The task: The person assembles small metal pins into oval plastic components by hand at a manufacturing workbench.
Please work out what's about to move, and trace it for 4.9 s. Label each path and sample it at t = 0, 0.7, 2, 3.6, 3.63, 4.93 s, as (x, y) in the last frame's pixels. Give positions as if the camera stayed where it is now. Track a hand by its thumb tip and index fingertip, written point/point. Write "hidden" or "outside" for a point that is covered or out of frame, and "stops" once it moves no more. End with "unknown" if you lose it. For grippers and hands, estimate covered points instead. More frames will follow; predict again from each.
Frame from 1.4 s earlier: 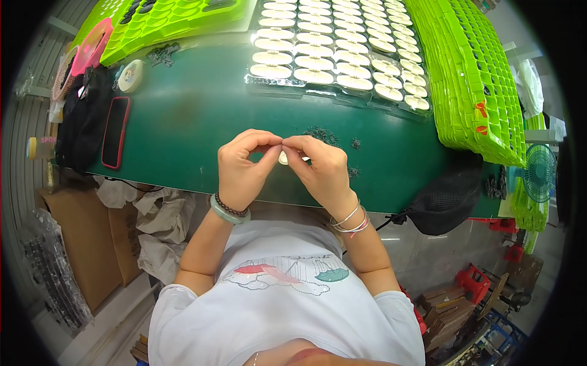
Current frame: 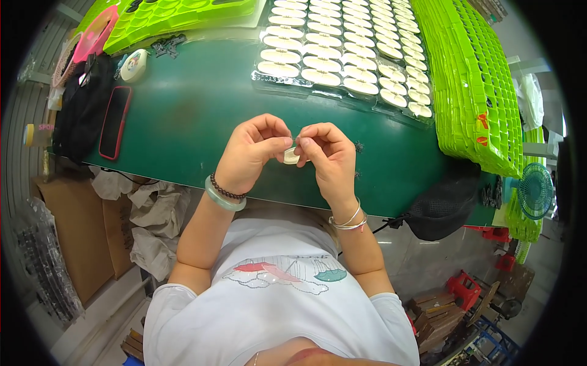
left hand: (286, 139)/(285, 134) (286, 138)/(287, 133) (279, 140)/(277, 139) (280, 146)/(283, 154) (280, 146)/(284, 153) (283, 155)/(287, 147)
right hand: (301, 138)/(300, 135) (301, 140)/(302, 135) (296, 138)/(295, 133) (292, 138)/(293, 136) (291, 136)/(293, 134) (287, 156)/(283, 153)

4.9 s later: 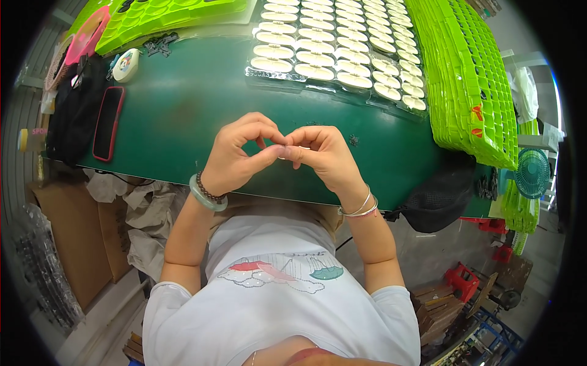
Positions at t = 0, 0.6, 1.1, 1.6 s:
left hand: (278, 150)/(281, 142) (270, 154)/(270, 148) (268, 147)/(267, 142) (284, 158)/(285, 152)
right hand: (282, 151)/(278, 148) (308, 142)/(310, 128) (289, 159)/(296, 151) (298, 153)/(303, 145)

